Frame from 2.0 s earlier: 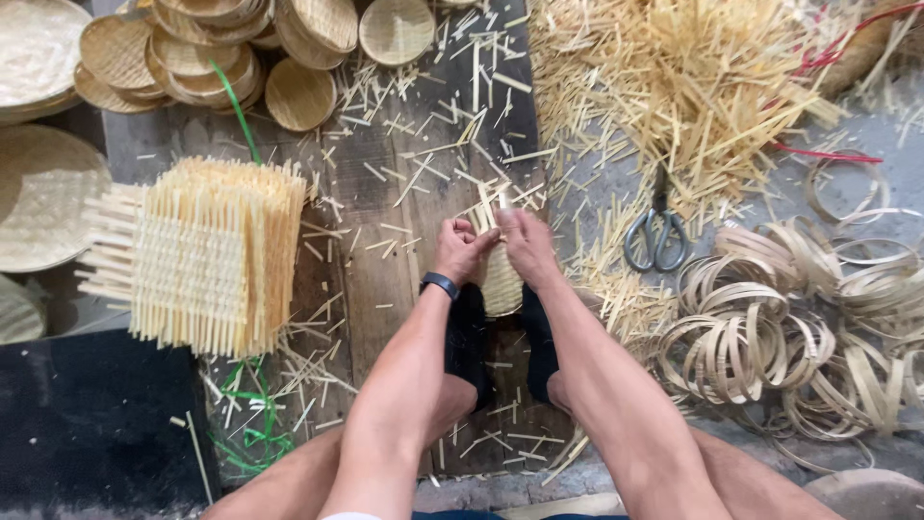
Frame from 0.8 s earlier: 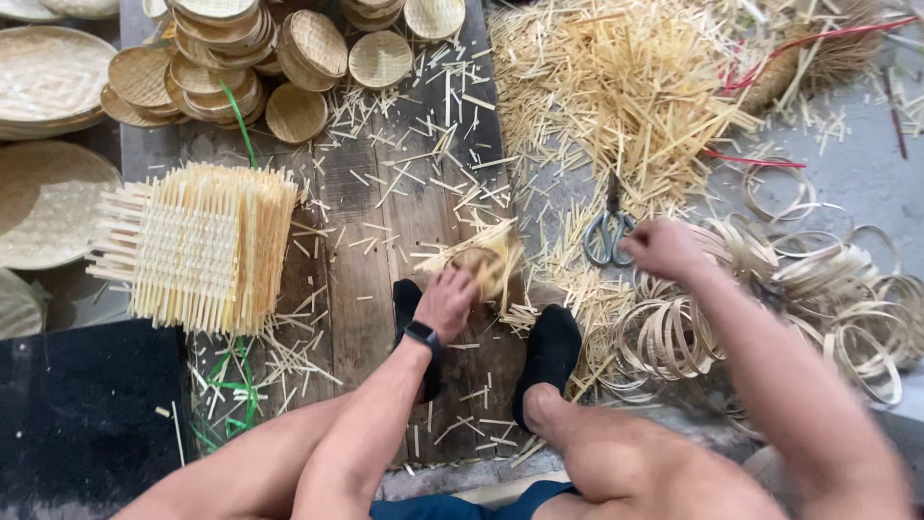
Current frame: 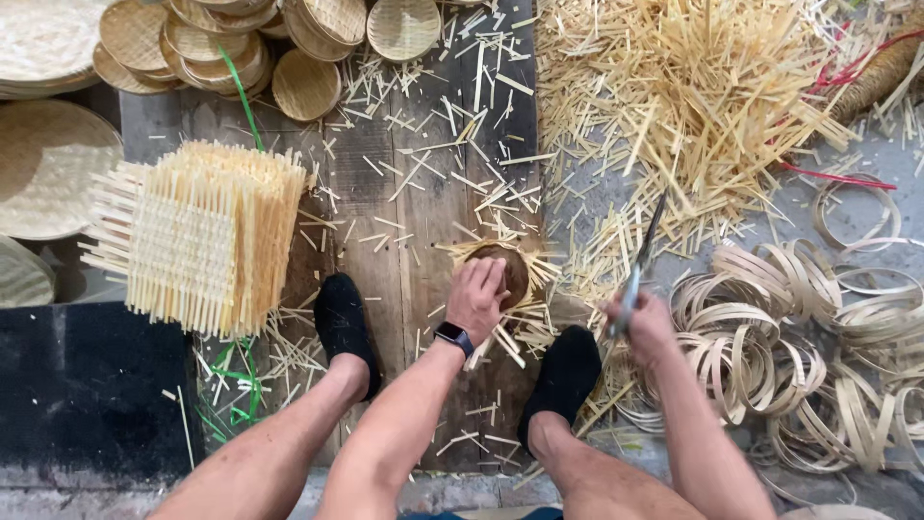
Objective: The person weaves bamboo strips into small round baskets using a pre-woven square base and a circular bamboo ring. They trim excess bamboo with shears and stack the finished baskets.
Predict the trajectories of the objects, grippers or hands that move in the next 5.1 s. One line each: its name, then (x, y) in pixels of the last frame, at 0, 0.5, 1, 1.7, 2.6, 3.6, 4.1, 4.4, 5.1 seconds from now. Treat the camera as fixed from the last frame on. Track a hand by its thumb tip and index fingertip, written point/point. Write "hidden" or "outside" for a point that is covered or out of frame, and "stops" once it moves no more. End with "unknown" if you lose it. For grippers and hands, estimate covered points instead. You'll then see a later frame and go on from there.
metal shears: (635, 277) (534, 326) (552, 318) (579, 287) (580, 288) (581, 296) (589, 292) (586, 294) (611, 287)
round wooden mold with handle: (498, 274) (486, 274) (494, 273) (510, 281) (504, 278) (512, 285) stops
left hand: (504, 295)/(503, 260) (495, 294)/(483, 266) (494, 293)/(491, 264) (511, 295)/(510, 264) (511, 299)/(511, 267) (502, 301)/(519, 270) (508, 297)/(508, 262) (506, 300)/(514, 267) (511, 302)/(523, 276)
right hand: (606, 305)/(614, 301) (517, 335)/(529, 356) (532, 327)/(542, 348) (590, 295)/(612, 294) (582, 298)/(613, 292) (593, 291)/(608, 280) (600, 287)/(607, 279) (613, 297)/(614, 281) (611, 285)/(624, 291)

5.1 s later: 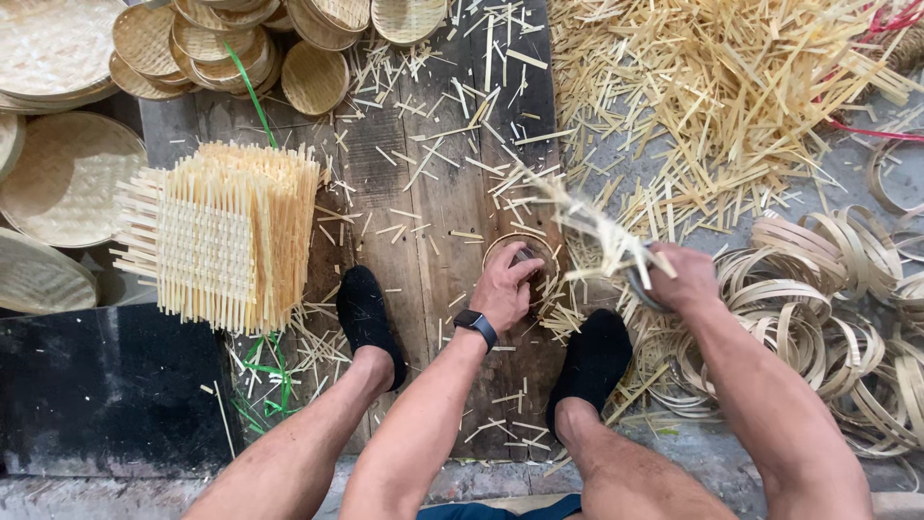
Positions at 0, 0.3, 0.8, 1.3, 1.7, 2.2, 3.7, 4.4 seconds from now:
metal shears: (632, 266) (664, 223) (672, 227) stops
small round woven bamboo basket: (520, 270) (519, 270) (526, 293) (522, 277) (525, 281) (504, 292) (416, 3) (416, 3)
round wooden mold with handle: (524, 272) (521, 269) (526, 292) (522, 275) (542, 286) (555, 288) (515, 269) hidden
woven bamboo basket base: hidden hidden hidden hidden hidden hidden (223, 230) (470, 234)
left hand: (526, 285)/(537, 259) (506, 248)/(492, 240) (513, 256)/(512, 252) (502, 287)/(511, 288) (515, 269)/(510, 264) (485, 251)/(490, 258) (220, 279)/(204, 286) (407, 252)/(400, 252)
right hand: (633, 264)/(647, 269) (629, 251)/(643, 243) (555, 272)/(557, 277) (550, 280)/(554, 287) (528, 293)/(548, 287) (563, 291)/(558, 294) (546, 291)/(541, 301) (596, 260)/(567, 266)

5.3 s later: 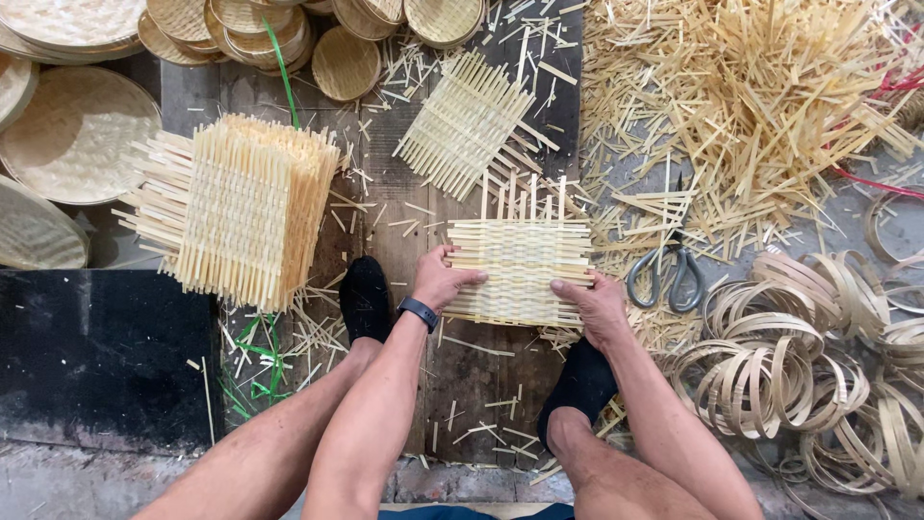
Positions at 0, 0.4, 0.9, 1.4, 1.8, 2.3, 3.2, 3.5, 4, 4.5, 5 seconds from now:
woven bamboo basket base: (520, 267) (520, 266) (517, 261) (517, 247) (514, 250) (530, 252) (514, 269) stops
thin bamboo ring: hidden hidden hidden hidden hidden hidden (577, 395) (565, 288) (529, 284) (515, 251) (518, 256)
left hand: (484, 277)/(461, 249) (487, 281)/(459, 222) (504, 302)/(527, 270) (507, 306)/(526, 268) (510, 304)/(526, 268) (588, 290)/(578, 252) (530, 229)/(539, 313) (503, 201)/(519, 254) (503, 214)/(496, 232) (477, 214)/(476, 231) (485, 248)/(480, 240)
right hand: (553, 286)/(560, 269) (550, 284)/(561, 270) (553, 281)/(565, 265) (555, 274)/(561, 262) (679, 265)/(689, 261) outside (541, 320)/(561, 322) (563, 263)/(567, 244) (592, 232)/(583, 269) (549, 249)/(548, 260) (556, 250)/(564, 245)

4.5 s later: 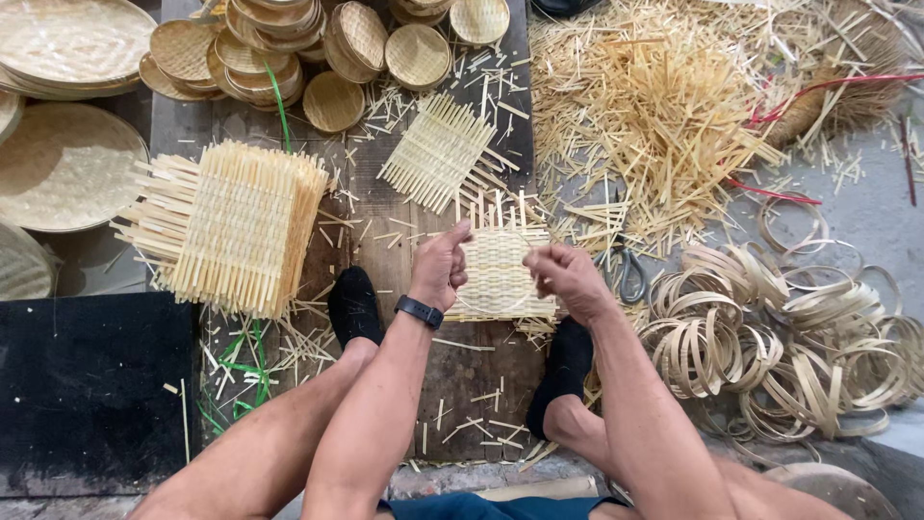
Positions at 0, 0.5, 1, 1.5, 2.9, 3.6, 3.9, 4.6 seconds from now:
woven bamboo basket base: (498, 270) (498, 270) (498, 270) (498, 270) (515, 244) (512, 249) (510, 252) (508, 267)
left hand: (464, 230)/(463, 245) (463, 267)/(458, 260) (461, 265)/(455, 264) (461, 269)/(455, 264) (499, 232)/(497, 237) (494, 231)/(470, 224) (468, 255)/(463, 254) (489, 249)/(474, 221)
right hand: (528, 257)/(527, 267) (527, 264)/(533, 260) (525, 265)/(530, 261) (523, 265)/(529, 260) (501, 288)/(507, 305) (495, 213)/(493, 216) (472, 240)/(488, 243) (607, 188)/(609, 187)

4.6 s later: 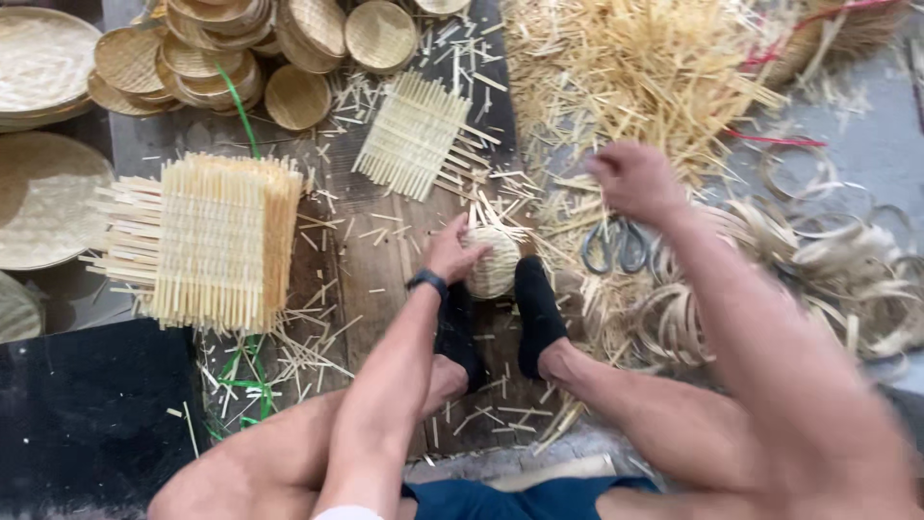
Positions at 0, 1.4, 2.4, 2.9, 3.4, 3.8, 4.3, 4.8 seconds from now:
metal shears: (611, 224) (606, 278) (576, 258) (577, 256) (577, 257) (575, 263) (585, 263) (576, 265)
woven bamboo basket base: (491, 260) (517, 255) (517, 260) (521, 260) (518, 261) (512, 265) stops
left hand: (480, 241)/(461, 215) (492, 273)/(513, 234) (522, 273)/(511, 244) (520, 277)/(516, 246) (524, 288)/(517, 249) (513, 283)/(509, 251) (523, 289)/(515, 260) (512, 278)/(500, 249)
right hand: (587, 164)/(590, 163) (595, 289)/(608, 302) (589, 257)/(607, 254) (602, 262)/(607, 255) (597, 259)/(605, 255) (601, 264)/(605, 259) (602, 263)/(606, 260) (601, 273)/(601, 262)

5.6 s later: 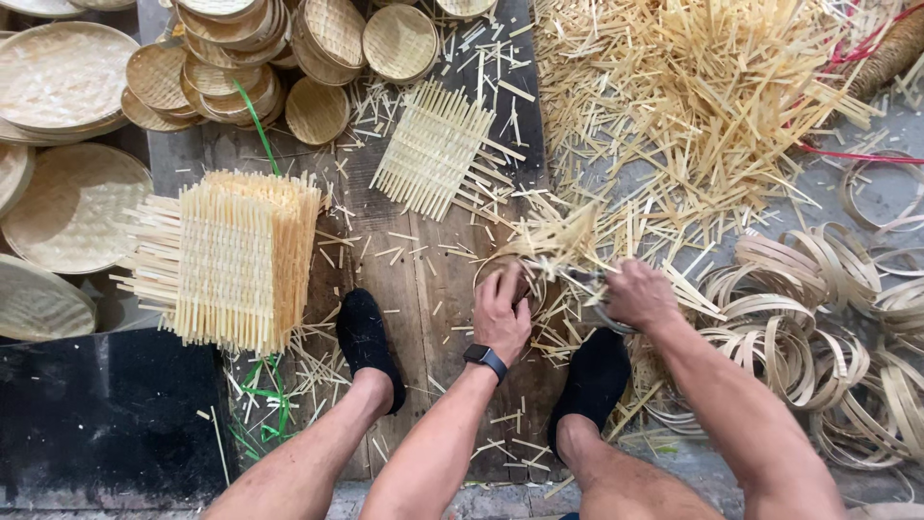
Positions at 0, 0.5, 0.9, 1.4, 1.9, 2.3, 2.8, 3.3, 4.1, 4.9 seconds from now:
metal shears: (595, 283) (592, 285) (592, 278) (628, 243) stops
round wooden mold with handle: (513, 287) (516, 289) (526, 291) (528, 297) (537, 308) (533, 296) (537, 302) (541, 313) (525, 306) (510, 288)
woven bamboo basket base: (510, 287) (513, 286) (522, 288) (528, 300) (537, 312) (534, 302) (527, 298) (514, 304) (402, 53) (402, 53)
woven bamboo basket base: (433, 150) (433, 150) (433, 150) (433, 150) (433, 150) (433, 150) (433, 150) (433, 150) (433, 150) (458, 158)
left hand: (523, 302)/(513, 263) (519, 305)/(522, 269) (520, 310)/(541, 282) (512, 270)/(483, 252) (516, 288)/(513, 282) (508, 302)/(516, 305) (510, 304)/(509, 288) (498, 279)/(507, 286) (513, 279)/(509, 273) (423, 208)/(425, 209)
right hand: (604, 289)/(621, 278) (600, 285)/(623, 275) (605, 290)/(631, 291) (606, 278)/(626, 253) (558, 293)/(562, 291) (564, 305)/(562, 310) (565, 301)/(562, 303) (540, 314)/(550, 313) (551, 294)/(538, 304) (545, 300)/(545, 298)

